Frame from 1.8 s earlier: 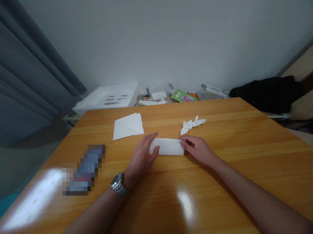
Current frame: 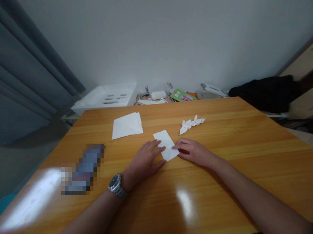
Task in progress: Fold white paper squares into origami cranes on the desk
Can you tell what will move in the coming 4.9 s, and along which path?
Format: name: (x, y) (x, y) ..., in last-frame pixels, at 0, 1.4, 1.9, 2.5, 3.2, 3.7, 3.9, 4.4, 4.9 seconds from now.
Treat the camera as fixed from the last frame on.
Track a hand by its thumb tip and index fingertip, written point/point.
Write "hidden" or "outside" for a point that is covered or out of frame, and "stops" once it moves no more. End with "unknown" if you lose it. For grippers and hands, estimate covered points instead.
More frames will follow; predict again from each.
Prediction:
folded white paper square: (166, 145) (167, 145) (169, 148) (170, 150) stops
left hand: (164, 161)/(166, 148) (163, 154)/(163, 153) (163, 155)/(162, 157) (164, 152)/(163, 143) (164, 152)/(164, 143) (164, 153)/(163, 144) (163, 153)/(163, 145) (161, 148)/(162, 145) (161, 148)/(162, 144)
right hand: (178, 153)/(172, 150) (177, 147)/(176, 148) (177, 147)/(176, 148) (176, 145)/(176, 147) (175, 144)/(175, 146) (175, 147)/(173, 144) (175, 147)/(171, 144) (174, 148)/(172, 146) (174, 145)/(175, 145)

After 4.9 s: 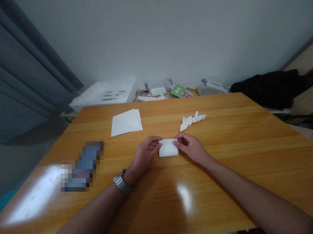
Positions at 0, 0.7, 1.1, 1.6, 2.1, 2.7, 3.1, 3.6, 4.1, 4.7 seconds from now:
folded white paper square: (168, 148) (168, 146) (169, 146) (169, 147) (170, 152) (171, 151) (171, 154) (174, 153) (174, 148) (173, 148)
left hand: (161, 145)/(162, 140) (161, 144)/(160, 139) (161, 144)/(160, 139) (161, 144)/(160, 139) (164, 148)/(165, 143) (165, 147)/(164, 147) (164, 148)/(164, 148) (169, 151)/(167, 148) (168, 147)/(169, 146) (165, 145)/(169, 145)
right hand: (174, 142)/(175, 142) (177, 137)/(175, 141) (174, 142)/(175, 142) (174, 142)/(176, 142) (173, 146)/(172, 147) (172, 143)/(175, 146) (172, 146)/(172, 148) (173, 143)/(173, 146) (176, 139)/(176, 142) (176, 139)/(177, 141)

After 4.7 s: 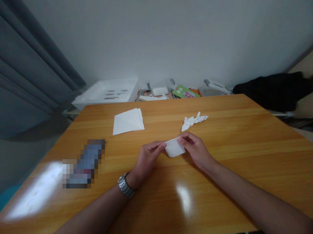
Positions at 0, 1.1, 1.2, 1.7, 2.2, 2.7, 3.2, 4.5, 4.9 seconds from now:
folded white paper square: (175, 148) (171, 152) (171, 151) (168, 153) (169, 157) (170, 161) (171, 157) (174, 149) (177, 148)
left hand: (167, 145)/(171, 145) (165, 144)/(167, 145) (165, 144)/(166, 145) (164, 143)/(165, 146) (166, 145)/(166, 148) (167, 147)/(167, 150) (166, 146)/(166, 150) (162, 147)/(165, 142) (167, 157)/(174, 148)
right hand: (178, 139)/(178, 141) (176, 142)/(176, 146) (176, 141)/(177, 146) (175, 143)/(175, 148) (173, 149)/(173, 151) (172, 150)/(171, 152) (174, 147)/(174, 149) (177, 142)/(177, 144) (179, 139)/(178, 140)

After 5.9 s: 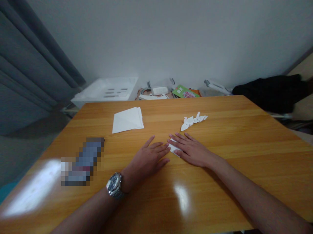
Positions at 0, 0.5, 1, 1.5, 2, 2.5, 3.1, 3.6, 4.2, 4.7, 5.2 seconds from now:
left hand: (168, 159)/(171, 150) (169, 160)/(172, 150) (169, 160)/(172, 150) (168, 158)/(172, 149) (169, 158)/(171, 149) (167, 159)/(172, 148) (166, 160)/(172, 148) (164, 162)/(171, 149) (164, 168)/(170, 154) (168, 164)/(175, 151) (164, 148)/(163, 138)
right hand: (175, 152)/(168, 141) (175, 152)/(169, 139) (175, 151)/(170, 137) (175, 152)/(170, 137) (175, 152)/(170, 137) (173, 150)/(169, 137) (173, 147)/(173, 133) (177, 145)/(173, 133) (176, 145)/(173, 134) stops

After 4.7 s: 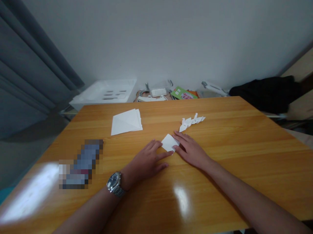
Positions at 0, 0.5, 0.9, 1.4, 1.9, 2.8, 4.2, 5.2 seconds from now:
folded white paper square: (170, 143) (168, 145) (168, 146) (169, 148) (170, 145) (166, 146) (159, 141) (164, 143)
left hand: (168, 165)/(174, 153) (163, 149)/(162, 139) (162, 151)/(163, 140) (164, 152)/(166, 145) (166, 157)/(168, 147) (162, 161)/(165, 145) (165, 159)/(167, 144) (164, 159)/(170, 150)
right hand: (175, 146)/(172, 135) (174, 149)/(172, 137) (174, 149)/(171, 139) (174, 147)/(172, 143) (180, 146)/(177, 147) (180, 152)/(173, 152) (172, 146)/(168, 145) (180, 143)/(176, 144)

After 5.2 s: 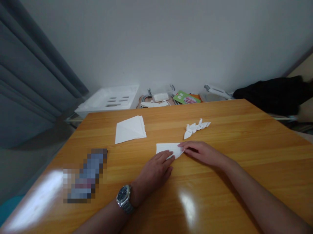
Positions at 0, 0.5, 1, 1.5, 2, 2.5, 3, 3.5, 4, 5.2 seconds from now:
left hand: (170, 168)/(175, 158) (175, 170)/(180, 161) (176, 169)/(180, 160) (176, 169)/(179, 160) (174, 166)/(179, 159) (170, 167)/(179, 161) (174, 168)/(180, 160) (174, 168)/(179, 160) (175, 167)/(180, 160) (171, 167)/(179, 161)
right hand: (186, 151)/(181, 152) (182, 148)/(176, 147) (181, 147)/(180, 147) stops

